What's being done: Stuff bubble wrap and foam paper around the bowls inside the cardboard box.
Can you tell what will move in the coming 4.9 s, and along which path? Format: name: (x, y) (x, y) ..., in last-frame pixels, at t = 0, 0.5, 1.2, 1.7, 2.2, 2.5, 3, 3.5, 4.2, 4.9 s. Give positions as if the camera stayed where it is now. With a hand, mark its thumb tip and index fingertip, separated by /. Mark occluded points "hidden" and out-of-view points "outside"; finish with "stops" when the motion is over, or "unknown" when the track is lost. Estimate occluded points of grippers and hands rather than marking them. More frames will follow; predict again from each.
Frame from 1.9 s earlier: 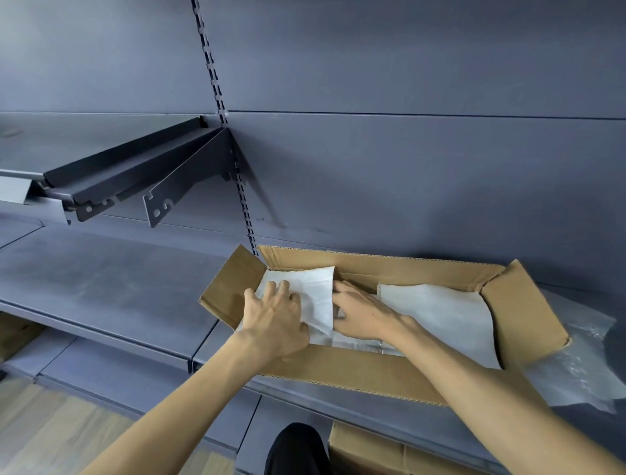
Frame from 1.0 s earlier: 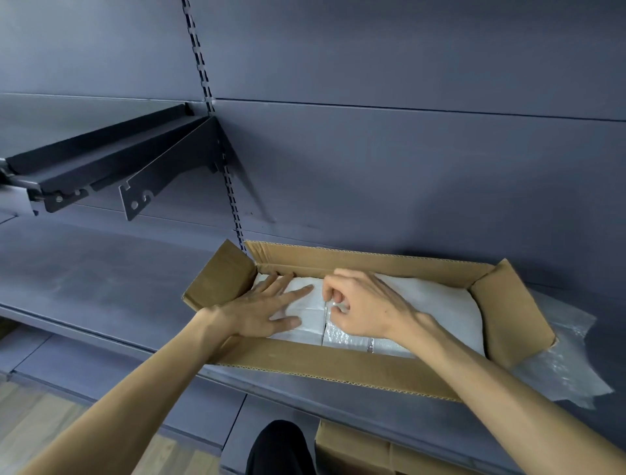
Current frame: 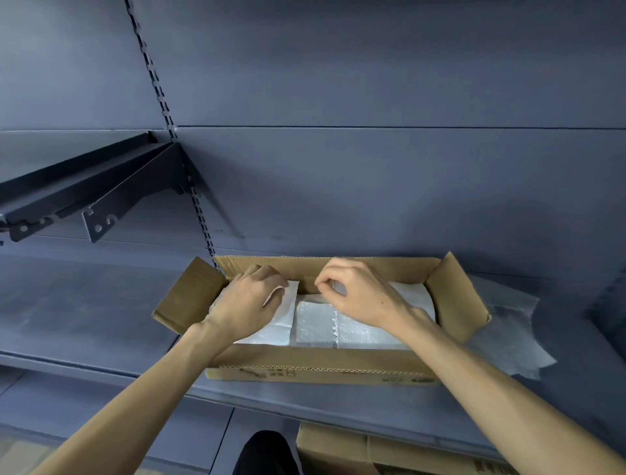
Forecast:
small bubble wrap sheet: hidden hidden (540, 328) (586, 291) (473, 236) (359, 258) (317, 310) (318, 319) (317, 320) (338, 321)
left hand: (278, 288)/(287, 283) (464, 276)/(476, 262) (537, 312)/(538, 313) (564, 289)/(554, 283) (426, 230)/(414, 239) (330, 254)/(322, 253) (290, 300)/(285, 268) (290, 332)/(298, 302) (294, 335)/(290, 297) (348, 277)/(346, 271)
right hand: (325, 284)/(321, 291) (511, 273)/(498, 262) (536, 362)/(548, 363) (584, 285)/(591, 299) (467, 260)/(470, 246) (386, 253)/(399, 227) (348, 300)/(346, 294) (341, 327)/(342, 309) (346, 336)/(347, 301) (453, 246)/(448, 241)

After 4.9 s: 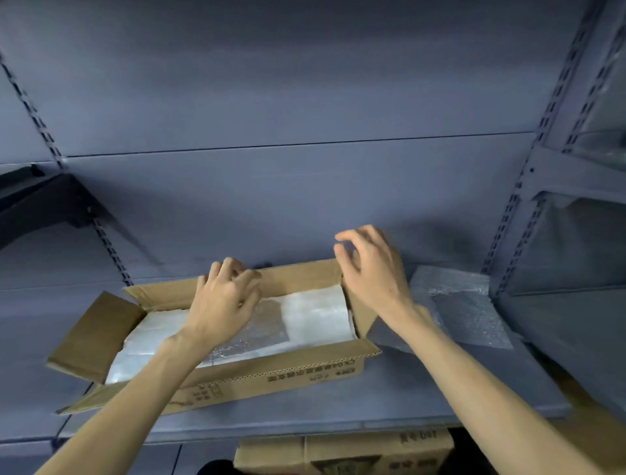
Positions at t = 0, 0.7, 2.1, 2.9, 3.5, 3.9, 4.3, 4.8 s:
clear bubble wrap sheet: (396, 328) (402, 273) (177, 328) (181, 337) (188, 343) (185, 347) (184, 345) (183, 353)
left hand: (258, 286)/(259, 281) (378, 275)/(385, 253) (127, 358)/(132, 290) (158, 368)/(180, 312) (156, 379)/(184, 312) (173, 378)/(186, 311) (127, 382)/(182, 310) (193, 314)/(197, 314)
right hand: (341, 244)/(340, 241) (426, 280)/(439, 298) (197, 349)/(195, 310) (214, 358)/(201, 302) (220, 363)/(205, 307) (211, 372)/(200, 305) (214, 368)/(191, 298) (224, 361)/(198, 305)

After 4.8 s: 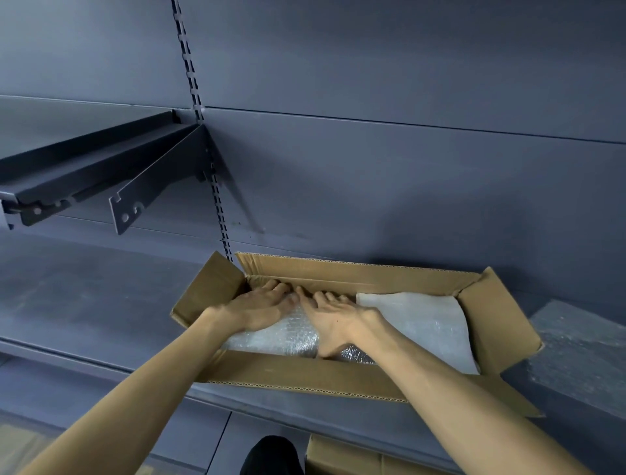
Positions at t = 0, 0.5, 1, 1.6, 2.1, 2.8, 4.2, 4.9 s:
clear bubble wrap sheet: (279, 331) (277, 318) stops
clear bubble wrap sheet: (580, 353) (580, 353) (580, 353) (594, 359) (617, 338) (417, 278) (400, 329) (401, 333)
left hand: (300, 296)/(297, 294) (327, 268)/(327, 272) (539, 279)/(536, 271) (568, 408)/(567, 371) (602, 311)/(599, 294) (381, 311)/(393, 299) (368, 364)/(373, 294) (360, 358)/(384, 297)
right hand: (320, 352)/(299, 285) (329, 334)/(326, 277) (603, 286)/(580, 277) outside outside (477, 317)/(478, 327) (447, 372)/(417, 295) (443, 361)/(431, 316)

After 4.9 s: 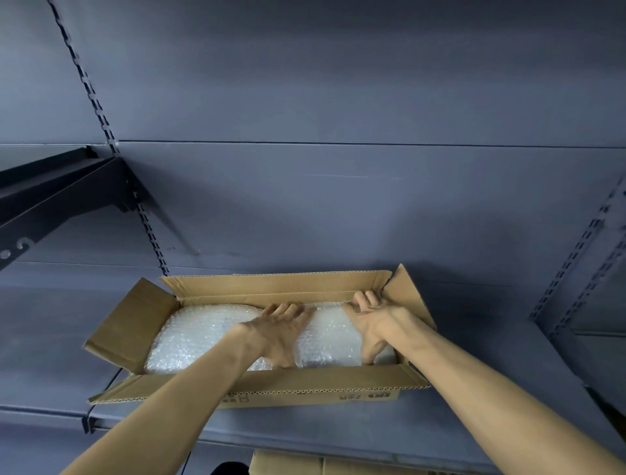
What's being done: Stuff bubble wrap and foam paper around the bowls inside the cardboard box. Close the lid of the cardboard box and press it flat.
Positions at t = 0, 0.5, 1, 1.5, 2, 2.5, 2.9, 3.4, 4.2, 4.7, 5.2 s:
clear bubble wrap sheet: (333, 336) (335, 337) (338, 342) (333, 342) (336, 341) (339, 342) (332, 340) (319, 338) stops
long brown cardboard box: (274, 345) (274, 345) (274, 345) (274, 345) (274, 345) (274, 345) (274, 345) (274, 345) (288, 343) stops
left hand: (293, 365)/(314, 303) (305, 370)/(316, 299) (339, 310)/(331, 309) (332, 319)/(328, 305) (315, 364)/(328, 310) (304, 358)/(328, 312) (319, 359)/(324, 306) (208, 301)/(210, 283) (170, 302)/(158, 297) (186, 307)/(193, 286) (259, 285)/(267, 285)
right hand: (368, 356)/(358, 316) (343, 340)/(347, 301) (342, 307)/(349, 307) (340, 305)/(348, 302) (374, 357)/(336, 311) (394, 351)/(340, 305) (389, 349)/(340, 303) (334, 295)/(321, 274) (290, 293)/(307, 261) (310, 299)/(319, 270) (377, 293)/(392, 275)

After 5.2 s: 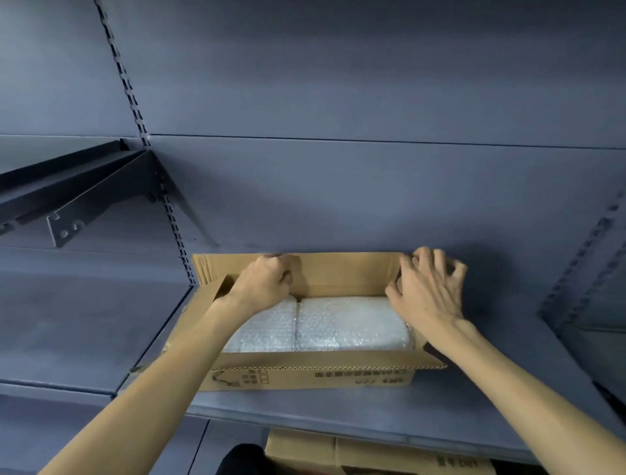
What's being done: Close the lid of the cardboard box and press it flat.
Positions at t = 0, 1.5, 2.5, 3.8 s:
left hand: (281, 274)/(289, 274) (209, 290)/(224, 257) (234, 298)/(221, 298) (248, 302)/(240, 278)
right hand: (394, 283)/(408, 267) (353, 322)/(364, 300) (347, 301)/(343, 282) (343, 302)/(345, 277)

